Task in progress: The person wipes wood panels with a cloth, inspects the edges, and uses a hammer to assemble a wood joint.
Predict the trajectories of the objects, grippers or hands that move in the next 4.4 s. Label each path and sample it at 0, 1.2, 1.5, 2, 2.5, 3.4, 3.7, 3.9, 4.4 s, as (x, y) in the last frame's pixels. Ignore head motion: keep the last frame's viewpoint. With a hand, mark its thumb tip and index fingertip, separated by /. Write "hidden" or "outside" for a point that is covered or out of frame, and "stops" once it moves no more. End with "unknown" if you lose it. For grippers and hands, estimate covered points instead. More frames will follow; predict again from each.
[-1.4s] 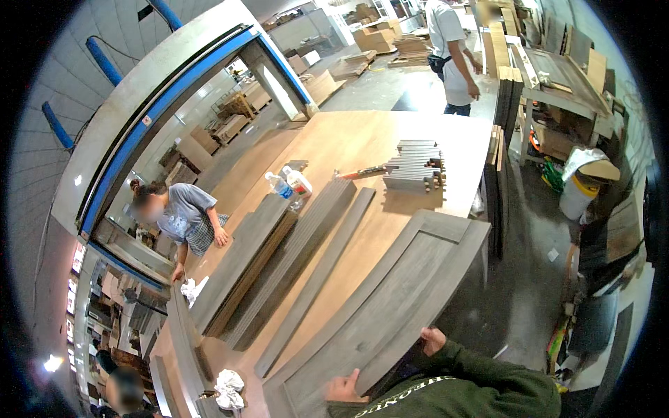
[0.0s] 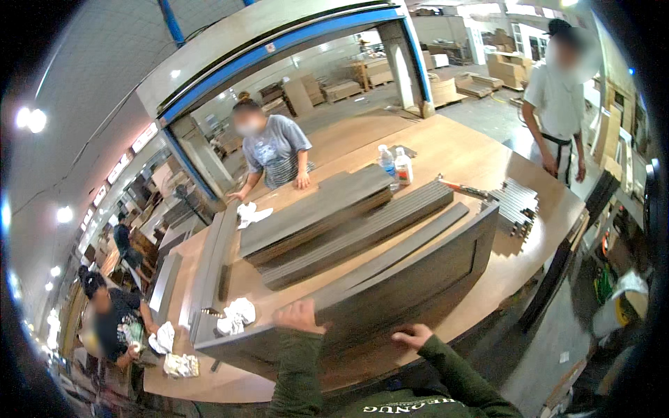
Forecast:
grey wooden cabinet door panel: (366, 303) (432, 280) (412, 307) (317, 335) (279, 344) (320, 351) (323, 344) (323, 337) (293, 325)
white wiping cloth: (236, 316) (236, 316) (236, 316) (236, 316) (236, 316) (252, 309) (209, 327) (183, 322) (280, 364)
left hand: (330, 325)/(312, 311) (369, 318)/(351, 301) (401, 308)/(385, 283) (276, 347)/(262, 324) (242, 348)/(229, 338) (246, 318)/(237, 308) (207, 322)/(200, 322) (185, 330)/(178, 329) (272, 370)/(255, 365)
right hand: (394, 334)/(398, 332) (476, 279)/(485, 257) (483, 271)/(512, 229) (421, 290)/(422, 264) (341, 328)/(341, 308) (350, 332)/(346, 322) (345, 323)/(350, 305) (347, 317)/(352, 295) (280, 324)/(281, 296)

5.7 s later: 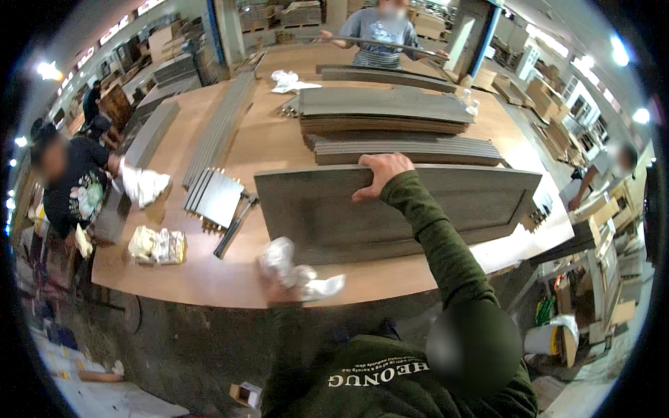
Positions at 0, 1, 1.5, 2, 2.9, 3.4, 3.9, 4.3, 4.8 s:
grey wooden cabinet door panel: (397, 212) (383, 212) (392, 209) (412, 272) (431, 270) (435, 269) (430, 269) (433, 251) (428, 239)
white wiping cloth: (296, 272) (305, 260) (308, 254) (222, 290) (322, 234) (327, 241) (330, 248) (312, 274) (345, 283)
left hand: (286, 268)/(263, 255) (308, 266)/(287, 259) (304, 256)/(283, 251) (227, 299)/(212, 293) (311, 248)/(300, 229) (305, 251)/(303, 238) (307, 252)/(307, 238) (285, 267)/(283, 254) (322, 309)/(321, 283)
right hand: (355, 199)/(363, 164) (358, 204)/(368, 167) (357, 201)/(367, 173) (396, 311)/(378, 292) (368, 314)/(361, 300) (368, 311)/(359, 297) (369, 309)/(360, 297) (390, 292)/(376, 277) (390, 292)/(378, 274)

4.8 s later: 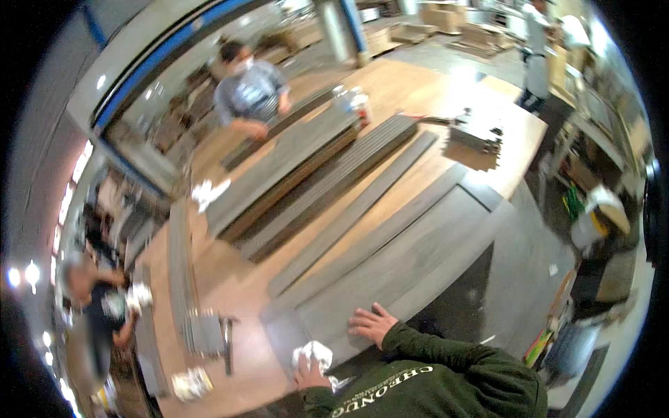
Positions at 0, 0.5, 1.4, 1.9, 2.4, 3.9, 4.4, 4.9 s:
grey wooden cabinet door panel: (387, 266) (406, 260) (382, 284) (381, 287) (384, 281) (444, 227) (438, 205) (413, 198)
white wiping cloth: (315, 357) (285, 348) (272, 369) (277, 342) (279, 301) (285, 254) stops
left hand: (326, 374)/(312, 355) (306, 366)/(298, 347) (283, 382)/(269, 365) (278, 362)/(269, 341) (290, 314)/(284, 303) (437, 282)/(441, 252) (400, 227)/(388, 208) (409, 195)/(395, 180)
right hand: (375, 334)/(353, 327) (368, 331)/(352, 326) (392, 334)/(368, 319) (393, 333)/(370, 316) (390, 335)/(368, 316) (486, 235)/(472, 229) (492, 173)/(506, 150) (470, 171)/(473, 161)

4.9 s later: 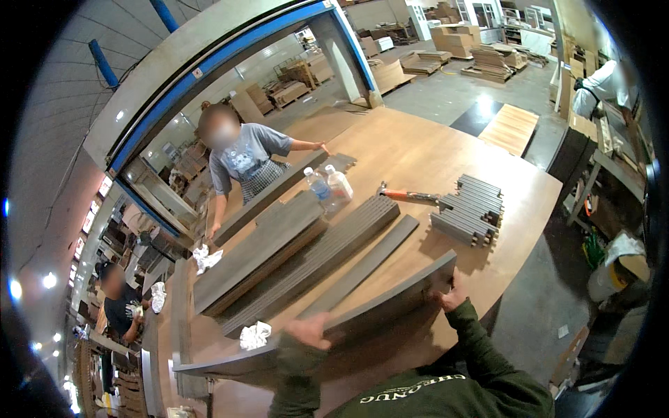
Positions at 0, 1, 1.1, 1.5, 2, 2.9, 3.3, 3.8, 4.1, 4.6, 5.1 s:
grey wooden cabinet door panel: (340, 334) (356, 321) (358, 321) (371, 322) (368, 320) (348, 330) (347, 330) (360, 324) (352, 339) (342, 331) (343, 323)
left hand: (330, 336)/(317, 320) (294, 364)/(280, 328) (300, 357)/(288, 321) (287, 365)/(280, 328) (245, 378)/(244, 344) (310, 348)/(301, 323) (317, 344)/(302, 323) (300, 345)/(295, 319) (312, 351)/(307, 326) (298, 348)/(293, 333) (351, 322)/(337, 302)
right hand: (429, 290)/(440, 271) (428, 272)/(440, 257) (430, 272)/(441, 257) (431, 272)/(441, 258) (428, 272)/(439, 258) (434, 280)/(436, 263) (434, 285)/(437, 265) (472, 172)/(484, 133) (476, 237)/(478, 202) (428, 286)/(435, 268) (432, 284)/(440, 263)

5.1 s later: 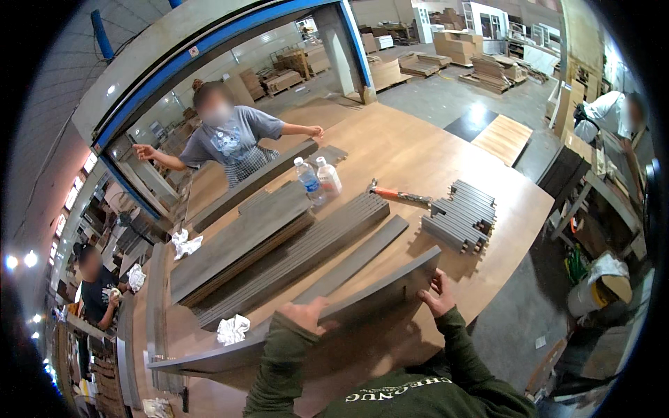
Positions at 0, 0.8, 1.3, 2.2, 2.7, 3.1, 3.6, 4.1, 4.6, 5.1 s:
grey wooden cabinet door panel: (329, 324) (330, 327) (329, 327) (328, 326) (333, 324) (320, 328) (324, 332) (315, 342) (339, 336) (349, 335)
left hand: (339, 324)/(325, 302) (342, 330)/(326, 306) (339, 329)/(325, 304) (334, 332)/(324, 304) (340, 328)/(324, 306) (311, 339)/(302, 311) (361, 324)/(341, 304) (364, 331)/(342, 315) (320, 358)/(298, 328) (323, 346)/(302, 319)
right hand: (422, 289)/(431, 268) (382, 202)/(370, 190) (372, 217)/(360, 203) (388, 221)/(373, 206) (420, 253)/(427, 220) (400, 301)/(409, 281) (405, 308)/(411, 284) (410, 318)/(421, 293) (439, 309)/(446, 279) (449, 304)/(450, 287)

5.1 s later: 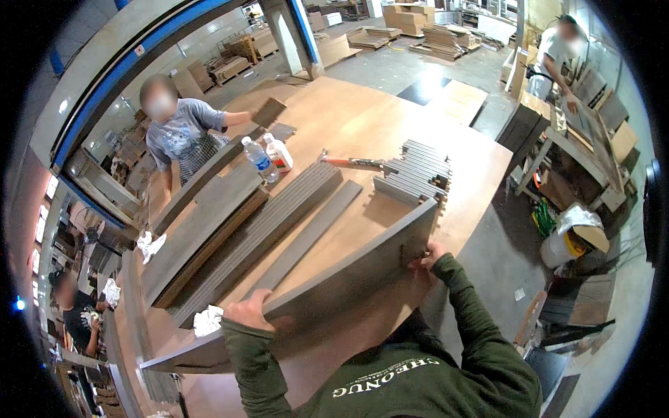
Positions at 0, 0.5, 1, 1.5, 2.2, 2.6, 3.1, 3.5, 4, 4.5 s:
grey wooden cabinet door panel: (319, 305) (308, 302) (306, 317) (316, 306) (316, 294) (325, 357) (354, 328) (349, 338) (330, 343) (287, 334)
left hand: (293, 318)/(266, 294) (248, 341)/(237, 330) (295, 333)/(272, 311) (346, 294)/(314, 275) (330, 282)/(295, 258) (295, 376)/(288, 356) (362, 380)/(356, 358) (310, 351)/(283, 334) (297, 367)/(270, 345) (247, 365)/(215, 366)
right hand: (417, 262)/(415, 246) (401, 259)/(399, 234) (396, 267)/(392, 252) (395, 276)/(390, 258) (391, 274)/(389, 252) (420, 284)/(425, 271) (397, 340)/(394, 336) (405, 339)/(403, 341) (401, 348)/(393, 353) (367, 325)/(359, 320)

